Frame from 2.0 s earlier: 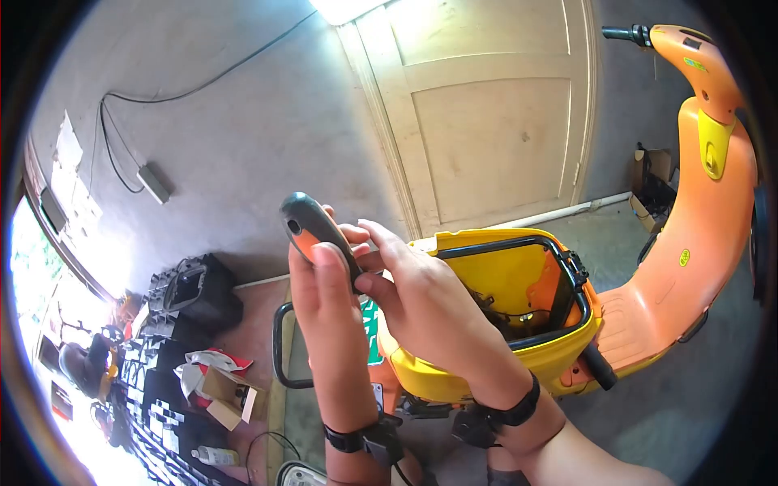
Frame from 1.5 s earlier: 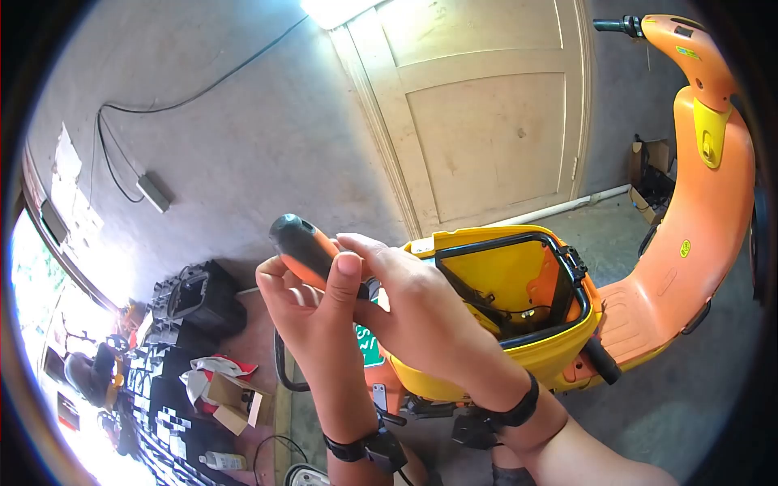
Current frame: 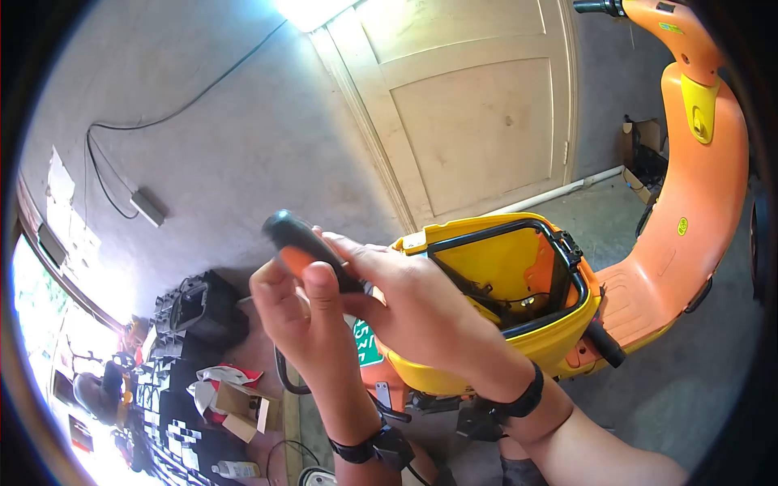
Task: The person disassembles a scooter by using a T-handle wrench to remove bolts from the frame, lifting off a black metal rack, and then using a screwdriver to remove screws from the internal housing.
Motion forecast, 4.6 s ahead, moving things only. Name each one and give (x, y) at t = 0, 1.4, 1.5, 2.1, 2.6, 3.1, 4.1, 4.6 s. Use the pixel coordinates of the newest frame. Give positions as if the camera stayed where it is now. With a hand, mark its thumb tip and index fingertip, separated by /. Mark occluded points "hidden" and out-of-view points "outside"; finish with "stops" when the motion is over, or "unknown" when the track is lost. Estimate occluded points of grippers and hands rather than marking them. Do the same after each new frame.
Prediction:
black and orange screwdriver: (311, 253) (300, 271) (294, 271) (301, 254) (304, 278) (305, 263) (289, 273) (284, 256)
left hand: (313, 265)/(296, 252) (308, 263)/(291, 241) (304, 260)/(288, 242) (313, 250)/(277, 250) (268, 280)/(280, 225) (281, 273)/(297, 232) (243, 277)/(275, 232) (285, 256)/(277, 255)
right hand: (343, 303)/(326, 242) (333, 307)/(329, 255) (335, 304)/(329, 261) (346, 300)/(342, 245) (354, 302)/(336, 264) (351, 294)/(329, 252) (337, 291)/(321, 263) (332, 294)/(321, 252)

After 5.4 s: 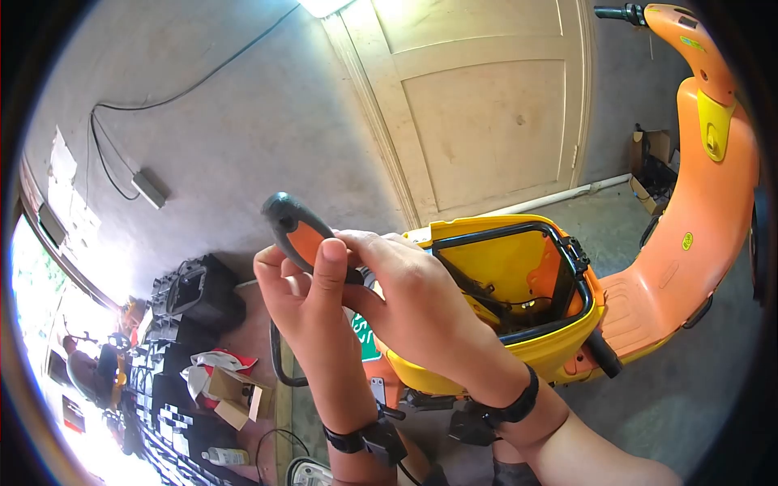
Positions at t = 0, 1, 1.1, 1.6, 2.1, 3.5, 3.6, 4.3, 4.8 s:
black and orange screwdriver: (308, 241) (298, 263) (303, 264) (272, 284) (380, 186) (472, 146) (470, 146) (467, 144) (454, 147)
left hand: (317, 243)/(306, 233) (320, 261)/(290, 221) (292, 265)/(286, 223) (282, 276)/(285, 256) (291, 264)/(341, 244) (414, 283)/(408, 309) stops
right hand: (347, 285)/(340, 232) (344, 304)/(324, 235) (344, 302)/(324, 235) (332, 325)/(331, 283) (382, 245)/(398, 236) (448, 187)/(445, 198) (446, 188)/(443, 199) (446, 185)/(445, 203) (434, 188)/(437, 210)

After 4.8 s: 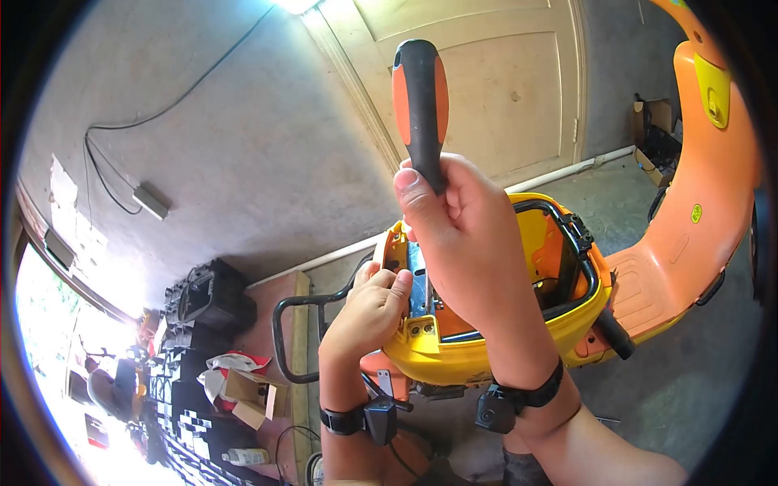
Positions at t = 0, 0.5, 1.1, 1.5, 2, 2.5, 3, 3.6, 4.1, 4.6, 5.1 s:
black and orange screwdriver: (422, 129) (410, 159) (360, 194) (337, 214) (336, 211) (334, 210) (331, 208) (329, 216) (292, 234) (288, 242) (291, 243)
left hand: (405, 275)/(404, 300) (398, 271)/(404, 293) (388, 277)/(403, 299) unknown
right hand: (402, 175)/(412, 198) (393, 206)/(410, 204) (361, 249)/(382, 230) (341, 263)/(360, 237) (341, 264)/(360, 236) (344, 264)/(358, 234) (348, 260)/(361, 190) (325, 265)/(345, 204) (328, 285)/(309, 186) (309, 283)/(305, 200) (305, 286)/(305, 210)

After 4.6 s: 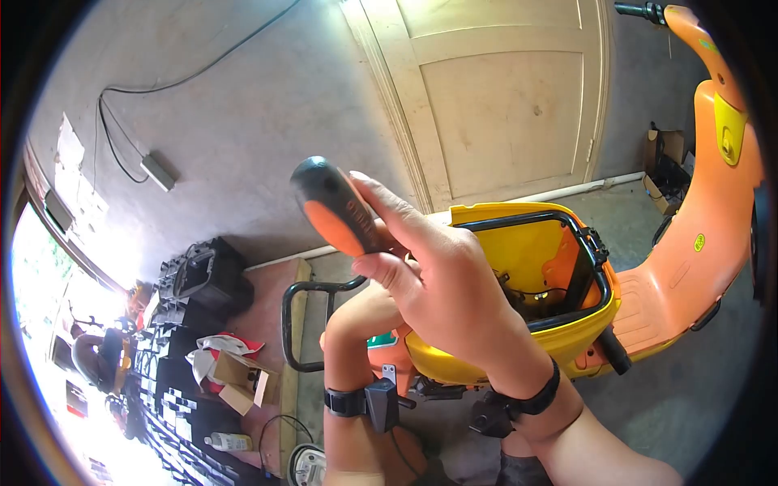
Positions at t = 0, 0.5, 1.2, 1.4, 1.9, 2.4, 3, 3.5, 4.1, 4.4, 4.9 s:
black and orange screwdriver: (343, 215) (346, 217) (359, 207) (355, 193) (359, 202) (361, 199) (356, 205) (372, 186) (358, 200) (374, 185) (383, 181)
right hand: (359, 262)/(367, 173) (354, 264)/(366, 184) (354, 249)/(378, 175) (374, 239)/(382, 178) (361, 251)/(379, 179) (361, 248)/(382, 180) (355, 255)/(377, 185) (376, 239)/(400, 170) (366, 254)/(387, 178) (399, 226)/(399, 177) (399, 235)/(406, 180)

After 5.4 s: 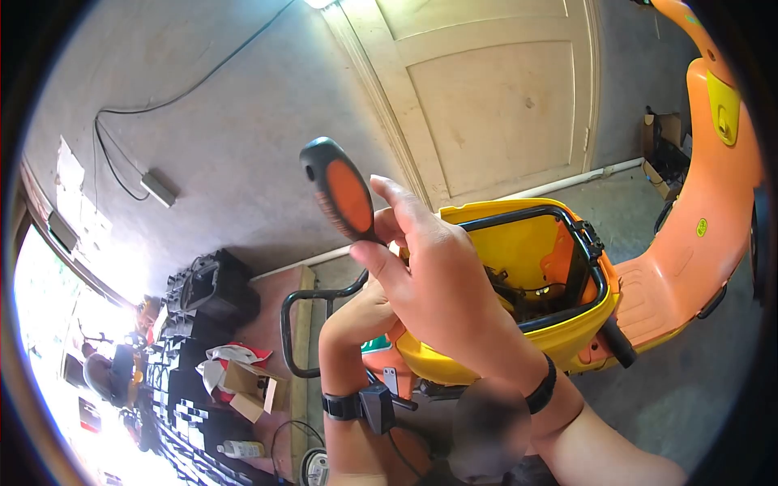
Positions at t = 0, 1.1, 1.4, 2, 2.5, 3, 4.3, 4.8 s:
black and orange screwdriver: (344, 198) (347, 206) (357, 199) (355, 200) (359, 194) (406, 159) (239, 239) (255, 232)
right hand: (358, 250)/(379, 185) (364, 254)/(366, 194) (357, 249)/(373, 203) (349, 256)/(368, 196) (363, 245)/(382, 187) (400, 203)/(409, 161) (416, 314)/(390, 285) (396, 311)/(381, 298)

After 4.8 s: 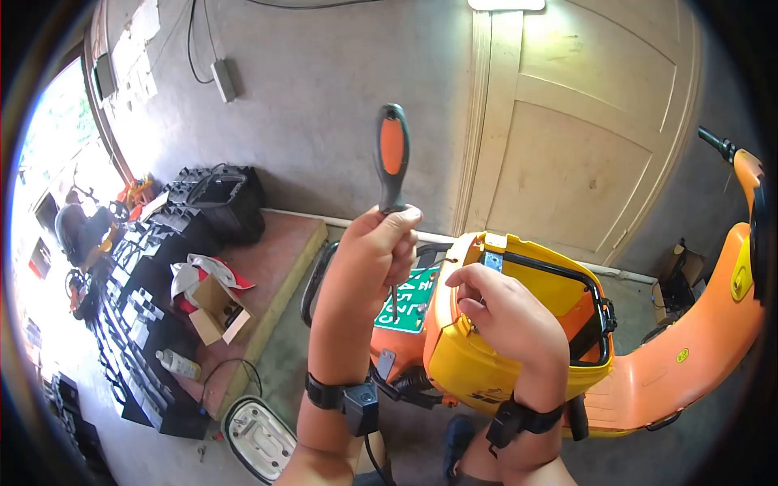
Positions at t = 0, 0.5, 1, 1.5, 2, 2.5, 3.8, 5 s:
black and orange screwdriver: (391, 165) (416, 245) outside outside outside (426, 470) (412, 456) (376, 454)
left hand: (412, 213)/(413, 221) (398, 323)/(431, 324) outside (440, 479)/(438, 478) (401, 458)/(402, 455) (381, 382)/(388, 383) (416, 393)/(420, 406) (421, 396)/(427, 412)
right hand: (469, 300)/(460, 283) (477, 348)/(490, 327) outside (437, 485)/(443, 468) (411, 470)/(413, 453) (418, 438)/(409, 440) (401, 438)/(396, 436) (390, 428)/(381, 437)

